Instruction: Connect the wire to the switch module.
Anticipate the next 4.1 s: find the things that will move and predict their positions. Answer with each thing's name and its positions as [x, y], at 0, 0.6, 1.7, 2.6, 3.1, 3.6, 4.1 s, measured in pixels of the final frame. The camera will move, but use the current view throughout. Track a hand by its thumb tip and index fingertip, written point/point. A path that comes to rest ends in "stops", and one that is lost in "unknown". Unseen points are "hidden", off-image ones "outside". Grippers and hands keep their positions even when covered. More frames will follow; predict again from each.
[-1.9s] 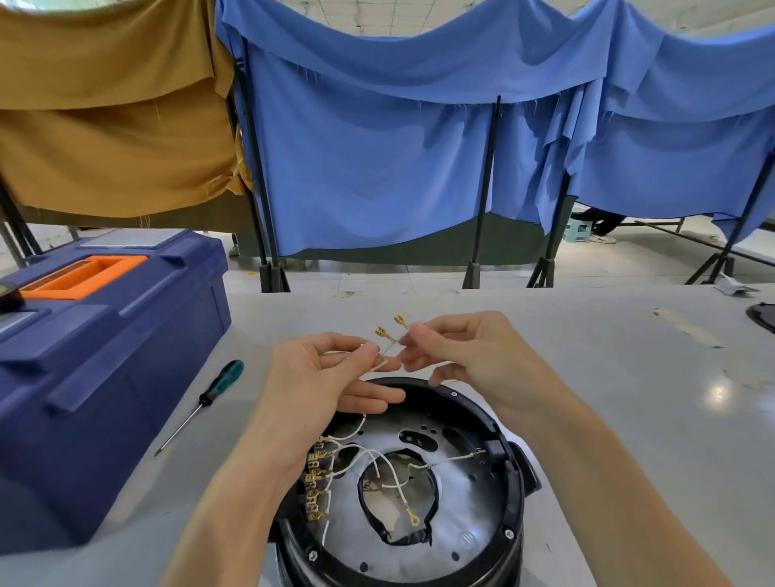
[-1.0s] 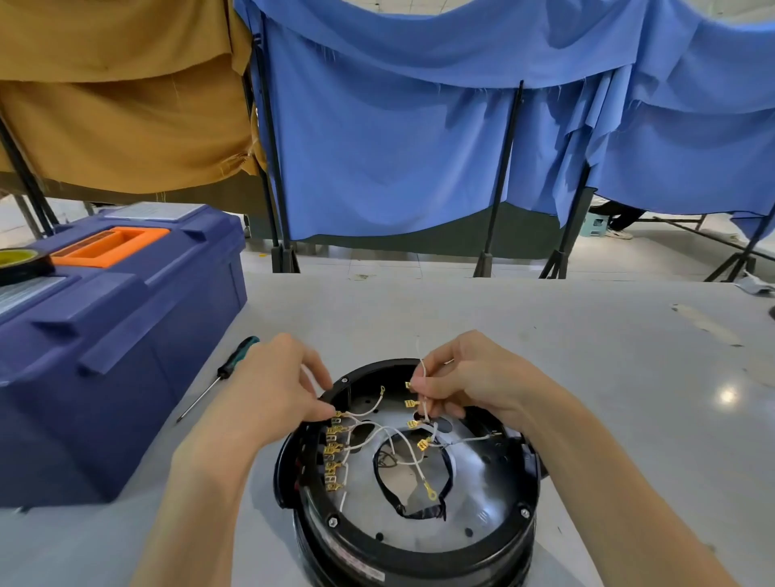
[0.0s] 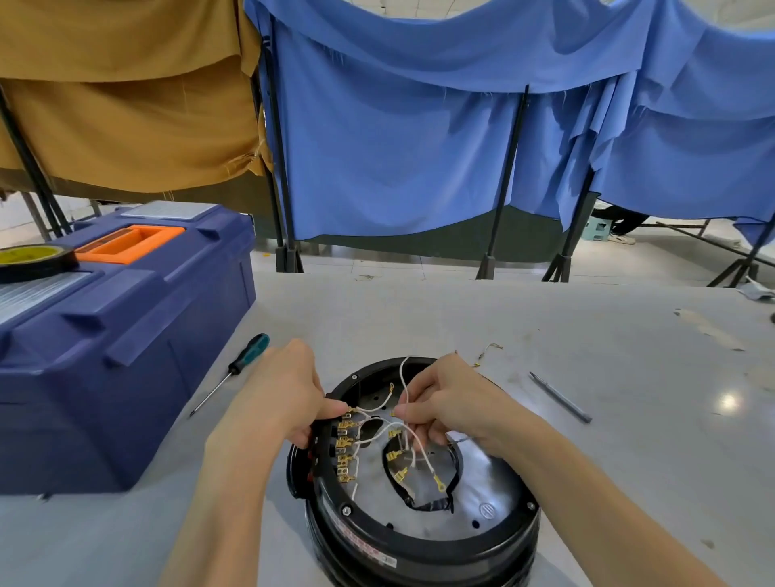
white jumper wire with several brass connectors: [402, 436] [366, 436] stops
right hand: [397, 410]/[404, 423] [370, 431]/[368, 429] [374, 428]/[371, 426] [367, 424]/[364, 421] [362, 423]/[364, 421] [373, 419]/[369, 421] [375, 419]/[366, 421]

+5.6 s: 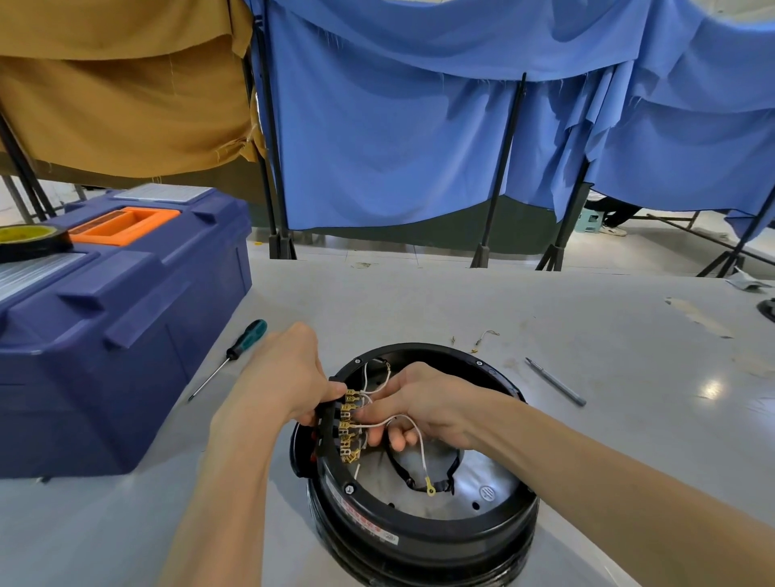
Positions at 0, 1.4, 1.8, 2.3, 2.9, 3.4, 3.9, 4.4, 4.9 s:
left hand: [345, 386]/[319, 387] [344, 384]/[306, 398] [341, 398]/[307, 395] [343, 389]/[312, 393] [343, 388]/[305, 400] [336, 425]/[307, 426] [335, 428]/[312, 420] [333, 428]/[315, 416] [329, 431]/[313, 421]
right hand: [354, 420]/[356, 423] [359, 421]/[360, 426] [360, 423]/[361, 427] [375, 421]/[360, 416] [378, 413]/[366, 428] [378, 442]/[365, 432] [354, 439]/[365, 444] [358, 444]/[386, 442] [363, 439]/[381, 435]

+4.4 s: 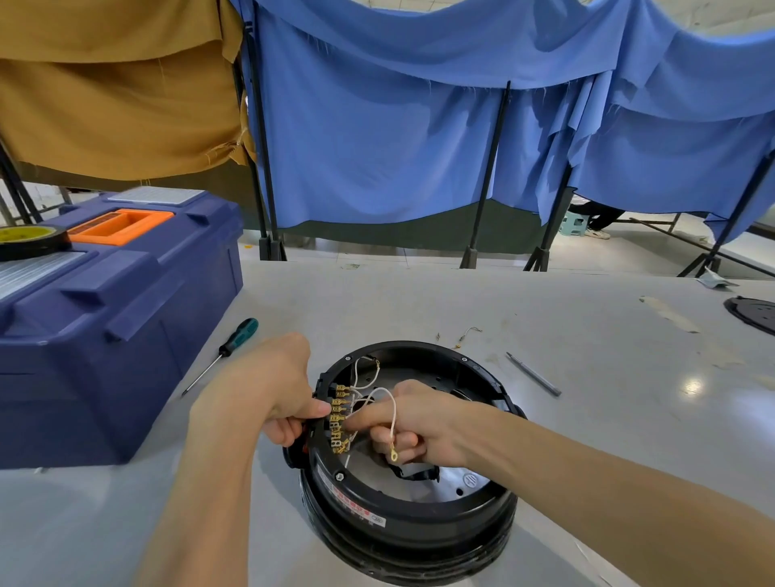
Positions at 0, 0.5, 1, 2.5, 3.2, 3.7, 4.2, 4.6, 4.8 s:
left hand: [322, 415]/[306, 404] [319, 419]/[304, 408] [319, 415]/[301, 403] [318, 412]/[301, 405] [323, 404]/[300, 412] [324, 413]/[297, 422] [339, 428]/[295, 457] stops
right hand: [346, 430]/[372, 427] [351, 426]/[368, 420] [354, 425]/[364, 420] [359, 427]/[356, 432] [352, 434]/[354, 430] [349, 433]/[362, 437] [345, 446]/[366, 456] [352, 455]/[355, 456] [353, 453]/[366, 458]

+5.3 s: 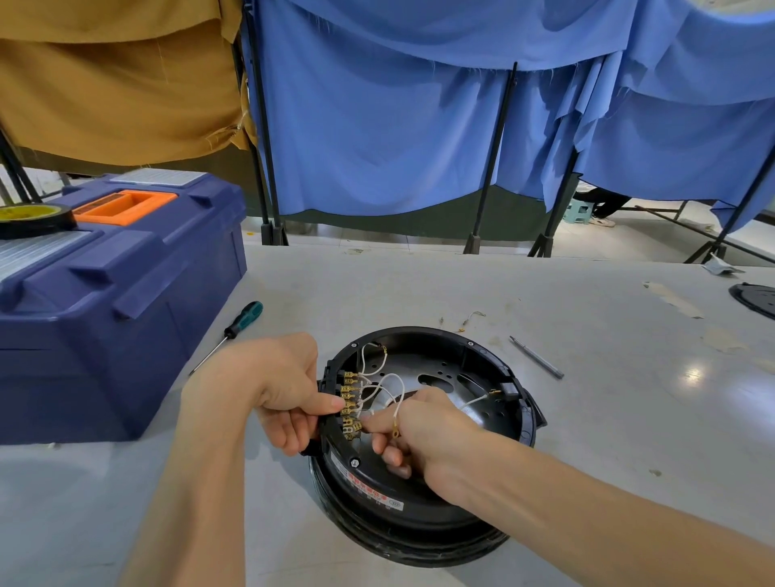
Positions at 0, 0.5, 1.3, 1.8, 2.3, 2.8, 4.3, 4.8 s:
round black appliance base: [420, 437] [420, 436] [421, 437] [420, 436] [423, 431] [421, 426] [405, 411] [412, 402]
white jumper wire with several brass connectors: [362, 409] [360, 408] [360, 408] [359, 390] stops
short white wire with brass ring terminal: [463, 324] [463, 324] [463, 324] [463, 324] [463, 324] hidden hidden [422, 293]
left hand: [344, 408]/[304, 437] [344, 408]/[305, 435] [345, 407]/[306, 434] [347, 406]/[309, 439] [345, 406]/[308, 437] [361, 333]/[338, 335] [360, 328]/[364, 319] [403, 305]/[398, 265]
right hand: [364, 428]/[371, 434] [363, 435]/[364, 435] [359, 438]/[366, 444] [412, 362]/[402, 391] [382, 409]/[390, 378] [407, 353]/[399, 325] [456, 339]/[457, 339] [438, 301]/[442, 303]

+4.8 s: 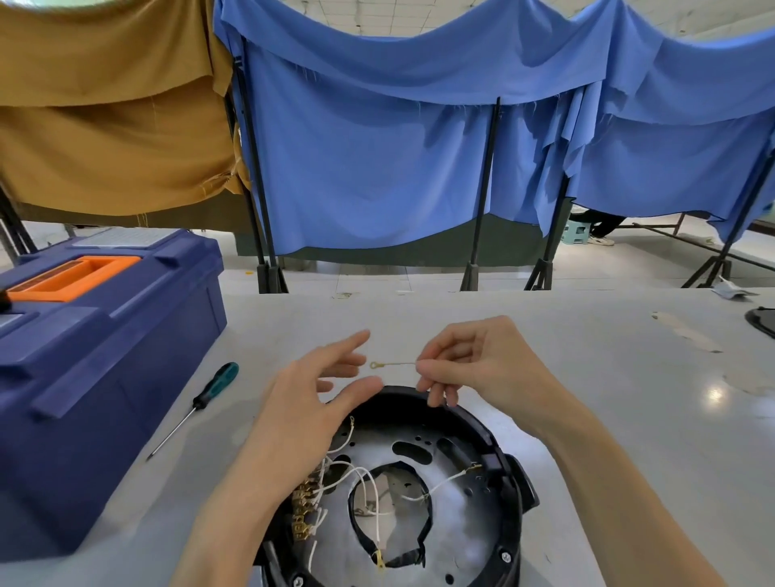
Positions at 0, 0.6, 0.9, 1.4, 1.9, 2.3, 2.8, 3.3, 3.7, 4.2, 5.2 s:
round black appliance base: [392, 494] [392, 494] [392, 494] [392, 494] [392, 494] [388, 505] stops
short white wire with brass ring terminal: [397, 364] [392, 377] [388, 379] [397, 388] [418, 404] [456, 463] [462, 464] stops
left hand: [377, 376]/[371, 329] [373, 382]/[380, 391] [380, 381]/[385, 384] [394, 399]/[395, 386] [414, 407]/[414, 415] [458, 450]/[459, 459] [466, 453]/[467, 456] [462, 456]/[468, 460] [466, 452]/[472, 452] stops
right hand: [419, 369]/[423, 370] [425, 373]/[422, 376] [421, 371]/[419, 391] stops

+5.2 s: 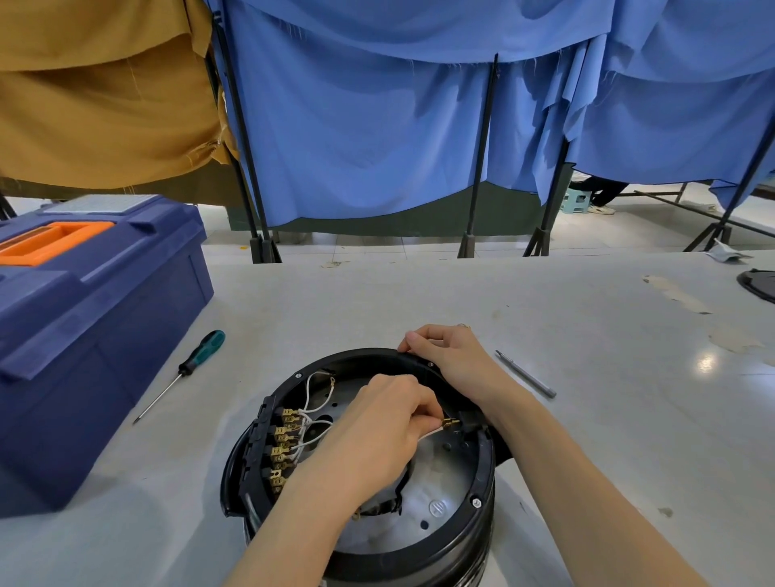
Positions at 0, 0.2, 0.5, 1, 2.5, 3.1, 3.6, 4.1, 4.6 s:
round black appliance base: [367, 464] [367, 463] [365, 462] [366, 462] [354, 448] [354, 448] [354, 448] [388, 444] [402, 450]
short white wire with brass ring terminal: [446, 420] [447, 421] [447, 420] [446, 420] [401, 430] [401, 430] [401, 430] [401, 430] hidden
short thin wire with brass terminal: hidden hidden hidden hidden [455, 348] [453, 314] [397, 377] [424, 367] [356, 412]
left hand: [442, 405]/[447, 411] [443, 404]/[443, 411] [441, 411]/[442, 424] [444, 415]/[449, 423] [329, 349]/[342, 333] [321, 340]/[332, 325] [303, 352]/[288, 321] [316, 359]/[300, 372] [313, 412]/[287, 395]
right hand: [404, 333]/[399, 355] [405, 332]/[397, 354] [405, 333]/[398, 353] [405, 332]/[397, 352] [452, 350]/[448, 350] [425, 280]/[418, 294] [404, 370]/[397, 377] [433, 352]/[428, 361] [366, 413]/[365, 408]

